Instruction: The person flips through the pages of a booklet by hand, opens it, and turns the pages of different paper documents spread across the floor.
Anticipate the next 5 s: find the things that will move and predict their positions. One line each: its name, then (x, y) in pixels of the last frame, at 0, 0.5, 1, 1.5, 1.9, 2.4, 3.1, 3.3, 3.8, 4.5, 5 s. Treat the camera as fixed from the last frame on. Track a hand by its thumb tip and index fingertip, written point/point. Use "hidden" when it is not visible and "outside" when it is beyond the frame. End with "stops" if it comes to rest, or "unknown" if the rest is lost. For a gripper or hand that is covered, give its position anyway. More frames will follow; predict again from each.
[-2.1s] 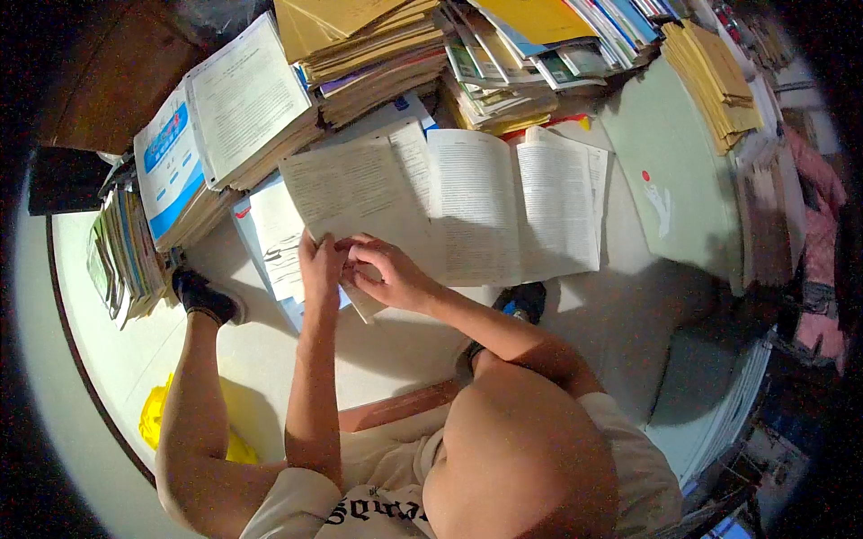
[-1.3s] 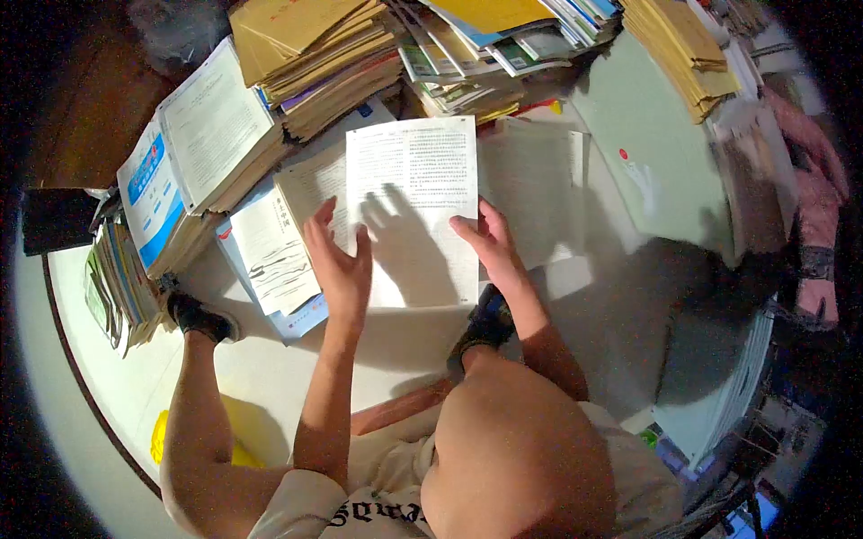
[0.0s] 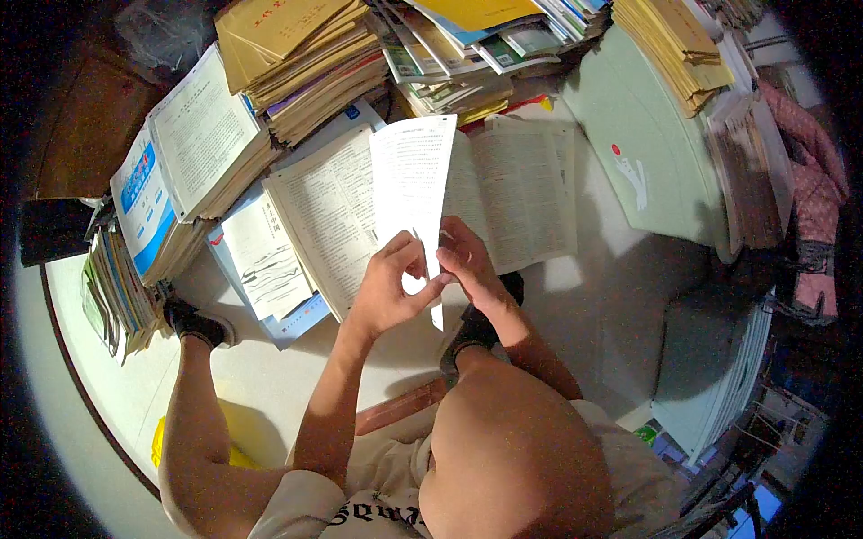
folded printed sheet with small pictures: (414, 202) (410, 195) (408, 195) (471, 187) (498, 206) (489, 198) (475, 198) stops
stack of unfolded printed sheets: (502, 199) (502, 199) (502, 199) hidden hidden hidden hidden hidden hidden hidden (479, 202)
left hand: (442, 279)/(421, 274) (433, 277)/(422, 277) (430, 274)/(427, 271) (431, 268)/(419, 268) (420, 239)/(416, 250) (415, 231)/(413, 236) (303, 252)/(279, 236) (299, 253)/(283, 236) (308, 248)/(287, 233) (374, 234)/(356, 217) (432, 219)/(398, 183)
right hand: (435, 253)/(430, 227) (438, 253)/(428, 228) (436, 258)/(428, 227) (555, 225)/(558, 218) (587, 219)/(590, 217) (580, 202)/(584, 201) (419, 231)/(416, 216) (342, 266)/(335, 239) (323, 260)/(325, 236) (490, 195)/(497, 185) (530, 199)/(556, 190)

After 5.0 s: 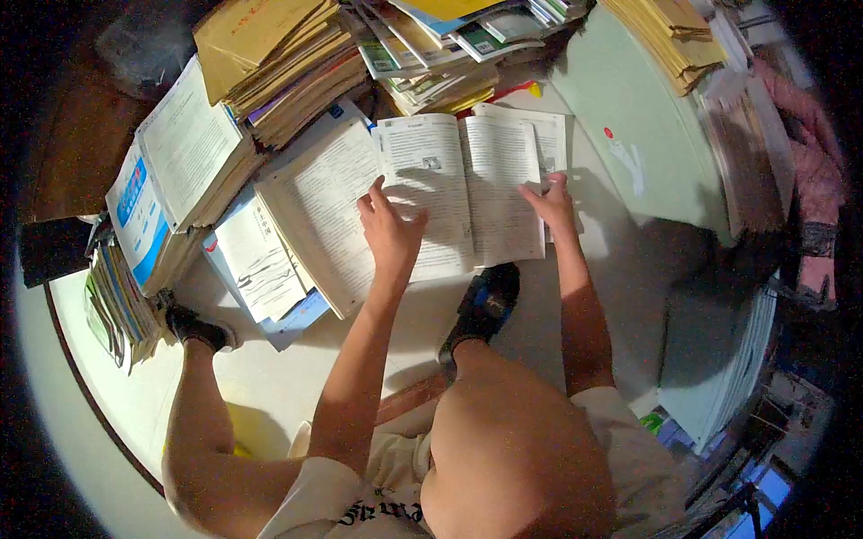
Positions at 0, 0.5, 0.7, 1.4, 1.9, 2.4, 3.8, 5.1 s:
folded printed sheet with small pictures: (467, 193) (474, 198) (439, 209) (425, 229) hidden hidden hidden hidden
stack of unfolded printed sheets: (469, 193) (480, 199) (448, 209) (430, 230) (415, 249) (428, 178) (521, 178) (521, 178)
folded printed sheet with bar chart: (332, 213) (332, 213) (332, 213) (332, 213) (332, 213) (332, 213) (332, 213) (358, 202)
left hand: (419, 213)/(383, 179) (451, 218)/(422, 179) (475, 223)/(449, 187) (382, 226)/(386, 202) (259, 232)/(264, 208) (316, 210)/(311, 200) (375, 243)/(373, 234) (253, 238)/(261, 224)
right hand: (522, 187)/(549, 177) (524, 192)/(526, 185) (459, 242)/(458, 213) (454, 209)/(447, 185) (513, 187)/(523, 167) (521, 162)/(525, 148) (479, 196)/(476, 178) (446, 196)/(449, 185)

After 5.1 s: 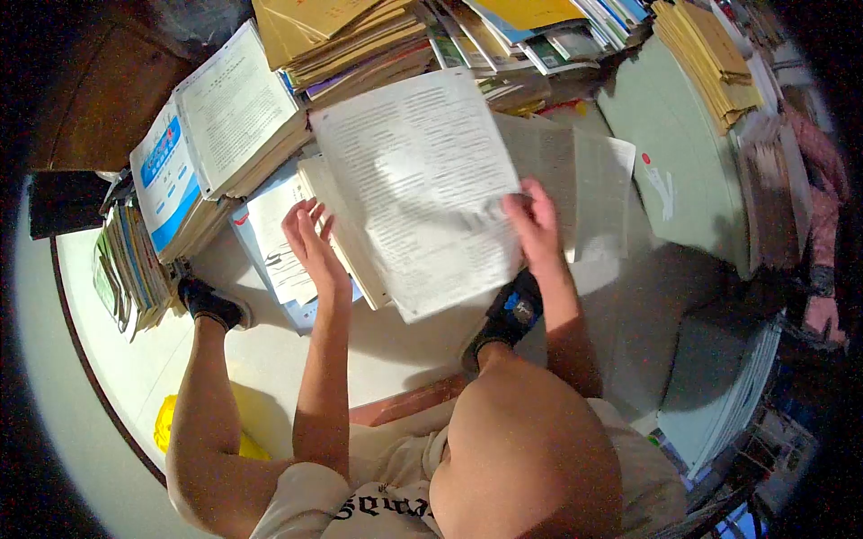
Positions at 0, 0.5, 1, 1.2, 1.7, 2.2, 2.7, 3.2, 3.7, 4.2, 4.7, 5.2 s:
folded printed sheet with bar chart: (421, 193) (544, 213) (578, 203) (576, 201) (575, 198) (568, 191) stops
folded white text sheet: hidden (387, 192) (387, 192) (387, 192) (387, 192) (387, 192) (387, 192) (387, 200) (400, 193) (410, 215) (410, 214) (398, 194)
left hand: (299, 214)/(307, 202) (462, 208)/(456, 190) (499, 188)/(489, 169) (501, 181)/(491, 158) (497, 181)/(490, 147) (442, 231)/(436, 215) (394, 250)/(390, 235) (393, 250)/(391, 236) (381, 229)/(337, 209) (415, 230)/(417, 235) (421, 236)/(423, 239) (374, 249)/(390, 223)
right hand: (504, 199)/(506, 189) (629, 235)/(631, 223) (634, 235)/(635, 230) (633, 232)/(636, 227) (638, 222)/(639, 218) (540, 217)/(544, 198) (445, 202)/(454, 182) (449, 203)/(456, 187) (460, 201)/(466, 197) (432, 243)/(434, 228) (438, 257)/(441, 234) (473, 227)/(476, 223)

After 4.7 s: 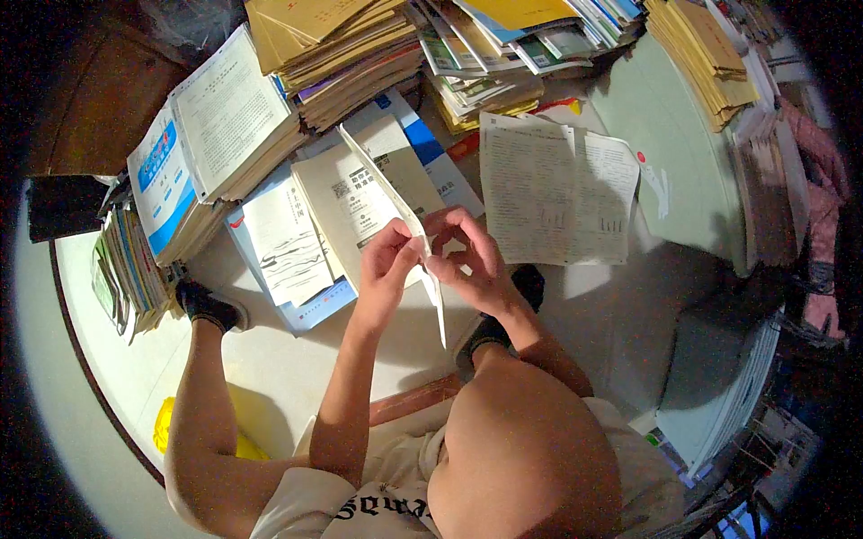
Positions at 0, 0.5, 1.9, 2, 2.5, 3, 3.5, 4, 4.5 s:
folded white text sheet: (402, 216) (390, 196) (322, 244) (371, 230) (435, 232) (550, 217) (561, 196) (554, 196) (570, 199)
left hand: (411, 237)/(413, 241) (365, 251)/(381, 225) (291, 242)/(298, 231) (364, 247)/(368, 229) (471, 250)/(475, 235) (457, 223)/(455, 206) (498, 181)/(479, 147) (492, 160)/(459, 142) (518, 165)/(509, 148)
right hand: (429, 258)/(432, 236) (464, 228)/(468, 224) (437, 232)/(427, 199) (481, 259)/(440, 205) (531, 240)/(536, 220) (631, 217)/(628, 212) (628, 192)/(636, 185) (621, 198)/(634, 195) (634, 218)/(637, 216)

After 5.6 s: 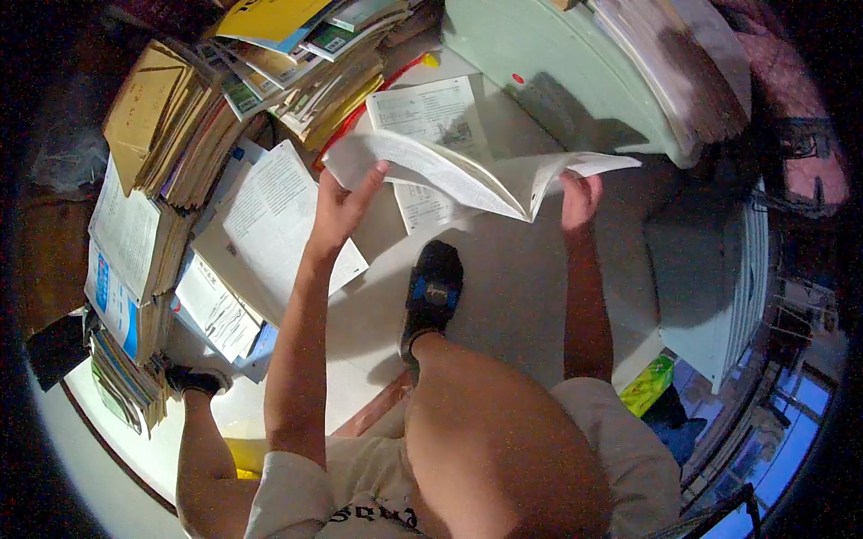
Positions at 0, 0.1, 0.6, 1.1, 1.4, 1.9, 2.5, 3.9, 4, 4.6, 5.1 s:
stack of unfolded printed sheets: (479, 182) (478, 176) (453, 164) (433, 167) stops
folded white text sheet: (479, 179) (478, 173) (453, 162) (433, 167) stops
folded white text sheet: (280, 218) (280, 218) (280, 218) (280, 218) (280, 218) (289, 228) (278, 228) (303, 224) (304, 224) (297, 238) (288, 249)
left hand: (386, 170)/(383, 165) (380, 162)/(378, 159) (362, 183)/(362, 167) (334, 228)/(327, 210) (286, 281)/(271, 262) (289, 290)/(276, 268) (290, 288)/(270, 267) (266, 270)/(251, 259) (266, 269)/(252, 258) (254, 271)/(232, 265) (303, 281)/(289, 286)
right hand: (556, 171)/(566, 157) (563, 170)/(573, 155) (538, 136)/(542, 127) (453, 163)/(452, 137) (323, 228)/(314, 203) (309, 203)/(312, 178) (299, 193)/(302, 189) (344, 194)/(346, 191) (346, 194)/(348, 189) (340, 218)/(346, 217) (296, 264)/(295, 254)

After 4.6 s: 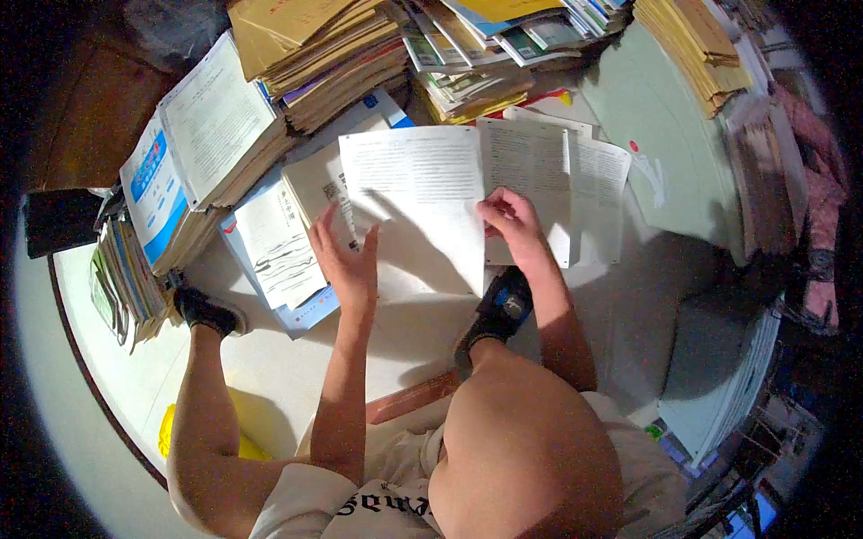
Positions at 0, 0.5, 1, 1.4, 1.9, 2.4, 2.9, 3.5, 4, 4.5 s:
stack of unfolded printed sheets: (557, 193) (557, 193) (557, 193) (557, 193) (557, 193) (557, 193) hidden hidden (561, 202) (585, 226)
folded white text sheet: (415, 209) (416, 216) (426, 230) (435, 216) (434, 206) (432, 267) (532, 224) (557, 199) (559, 200) (584, 226)
left hand: (370, 224)/(347, 208) (442, 253)/(424, 253) (435, 257)/(435, 257) (427, 239)/(401, 196) (425, 234)/(418, 211) (383, 233)/(412, 226) (443, 189)/(447, 193) (482, 179)/(473, 159) (510, 175)/(505, 156) (533, 207)/(543, 188)
right hand: (481, 207)/(483, 209) (443, 234)/(436, 224) (440, 259)/(441, 225) (443, 238)/(446, 227) (453, 223)/(450, 217) (449, 230)/(434, 205) (598, 199)/(595, 193) (628, 183)/(630, 186) (616, 192)/(622, 190) (642, 211)/(642, 188)

